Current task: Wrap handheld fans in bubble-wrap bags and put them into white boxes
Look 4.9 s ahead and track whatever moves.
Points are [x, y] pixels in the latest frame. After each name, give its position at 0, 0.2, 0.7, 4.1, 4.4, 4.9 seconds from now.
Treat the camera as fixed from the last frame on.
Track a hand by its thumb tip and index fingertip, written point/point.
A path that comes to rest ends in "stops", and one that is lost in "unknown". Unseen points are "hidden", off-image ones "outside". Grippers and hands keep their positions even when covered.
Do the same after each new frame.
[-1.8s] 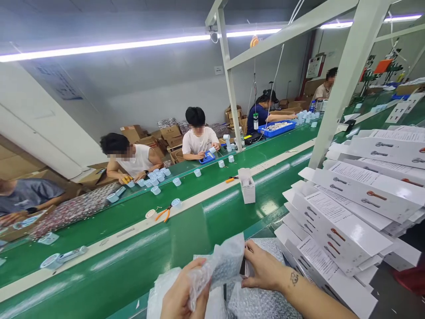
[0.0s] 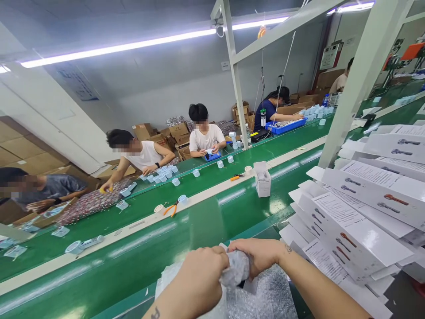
light blue fan in bubble wrap: [234, 268] [242, 270] [248, 266] hidden hidden hidden
white fan box: [249, 279] [252, 275] [252, 263] [233, 199] stops
light blue handheld fan: hidden hidden hidden hidden [149, 311] [290, 284]
bubble-wrap bag: hidden hidden hidden [233, 273] [233, 273] [243, 261]
left hand: [209, 283]/[225, 284] [222, 278]/[230, 280] [234, 275]/[243, 263] unknown
right hand: [251, 284]/[228, 257] [257, 287]/[232, 257] [253, 288]/[242, 252] unknown

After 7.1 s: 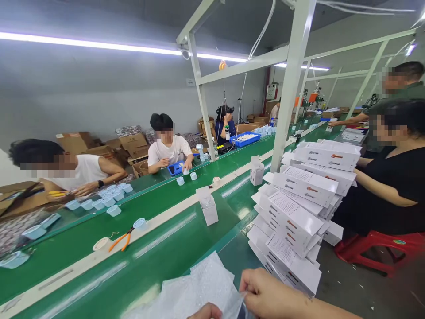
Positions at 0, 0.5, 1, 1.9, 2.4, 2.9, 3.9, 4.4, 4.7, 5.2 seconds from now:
light blue handheld fan: hidden hidden [171, 261] [205, 264] [216, 245] hidden hidden hidden hidden hidden
bubble-wrap bag: [229, 303] [196, 282] [165, 262] [205, 263] [216, 244] hidden hidden hidden hidden hidden
white fan box: hidden hidden [227, 237] [225, 260] [227, 251] [204, 264] [176, 232] stops
light blue handheld fan: hidden hidden hidden hidden hidden hidden hidden hidden outside [198, 270]
right hand: [252, 302]/[245, 302] [234, 267]/[232, 254] [225, 258]/[228, 261] [228, 266]/[208, 249] [232, 265]/[211, 249] [223, 277]/[209, 253] [172, 246]/[173, 228] [167, 256]/[172, 232] unknown

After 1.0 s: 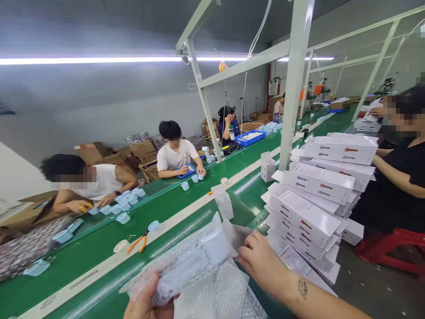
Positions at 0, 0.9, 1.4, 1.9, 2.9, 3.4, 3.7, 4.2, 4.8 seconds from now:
light blue handheld fan: [186, 263] [219, 265] [229, 246] hidden hidden hidden hidden hidden hidden
bubble-wrap bag: [181, 264] [219, 264] [229, 245] hidden hidden hidden hidden hidden hidden
white fan box: [239, 237] [238, 261] [239, 251] [218, 265] [188, 234] stops
light blue handheld fan: outside outside outside outside outside outside outside [211, 273] [271, 291]
bubble-wrap bag: hidden hidden hidden hidden hidden hidden hidden outside [233, 294]
left hand: [160, 271]/[157, 267] [200, 274]/[210, 277] [229, 282]/[239, 286] [242, 298]/[247, 286] unknown
right hand: [239, 259]/[241, 262] [242, 267]/[221, 250] [246, 266]/[224, 250] [238, 278]/[222, 254] [185, 248]/[185, 230] [181, 258]/[184, 234] unknown

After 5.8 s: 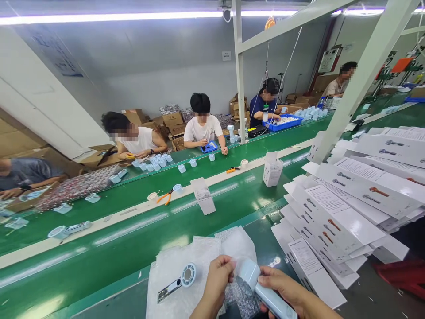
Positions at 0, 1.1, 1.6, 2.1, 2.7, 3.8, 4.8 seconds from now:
light blue handheld fan: [264, 290] [259, 283] [238, 273] [207, 239] [219, 240] [247, 260] [199, 205]
bubble-wrap bag: [239, 270] [251, 269] [240, 269] [203, 239] [218, 239] [249, 264] [200, 203]
white fan box: [311, 268] [311, 268] [311, 268] [277, 266] [239, 263] [239, 249] [204, 208]
left hand: [236, 264]/[237, 269] [241, 280]/[242, 270] [242, 291]/[240, 265] [187, 231]/[190, 231] [206, 244]/[209, 239] [238, 280]/[244, 268] unknown
right hand: [256, 276]/[253, 276] [265, 276]/[275, 284] [249, 261]/[256, 273] unknown

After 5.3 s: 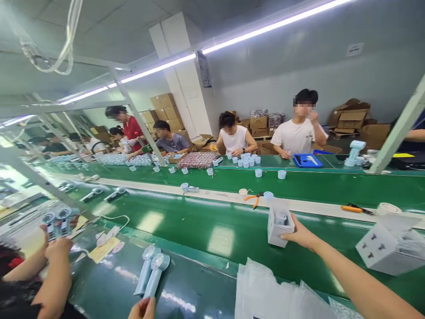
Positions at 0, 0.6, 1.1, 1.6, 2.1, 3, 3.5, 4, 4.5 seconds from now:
light blue handheld fan: [282, 219] [286, 226] hidden hidden hidden hidden hidden hidden hidden
white fan box: [280, 226] [298, 225] stops
light blue handheld fan: [155, 275] [201, 282] hidden hidden outside hidden hidden hidden hidden
left hand: [154, 293]/[147, 296] [204, 293]/[202, 291] outside outside outside outside outside outside outside
right hand: [284, 236]/[282, 214] [338, 300]/[339, 306] outside unknown

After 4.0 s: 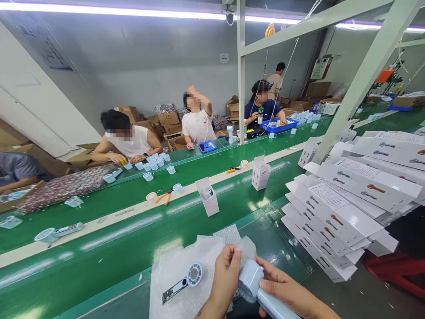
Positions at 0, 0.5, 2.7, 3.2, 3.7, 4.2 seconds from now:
light blue handheld fan: [262, 291] [266, 283] hidden [213, 228] [219, 236] [231, 242]
bubble-wrap bag: [244, 257] [242, 246] hidden [210, 228] [218, 235] [230, 244]
white fan box: [334, 207] [334, 207] [334, 205] [311, 201] [236, 245] [246, 245]
left hand: [240, 250]/[242, 259] [245, 274]/[253, 270] unknown
right hand: [263, 278]/[252, 258] [261, 265]/[260, 259] [328, 211]/[333, 194] [311, 213]/[315, 189] [234, 258]/[242, 239] [247, 262]/[231, 227]

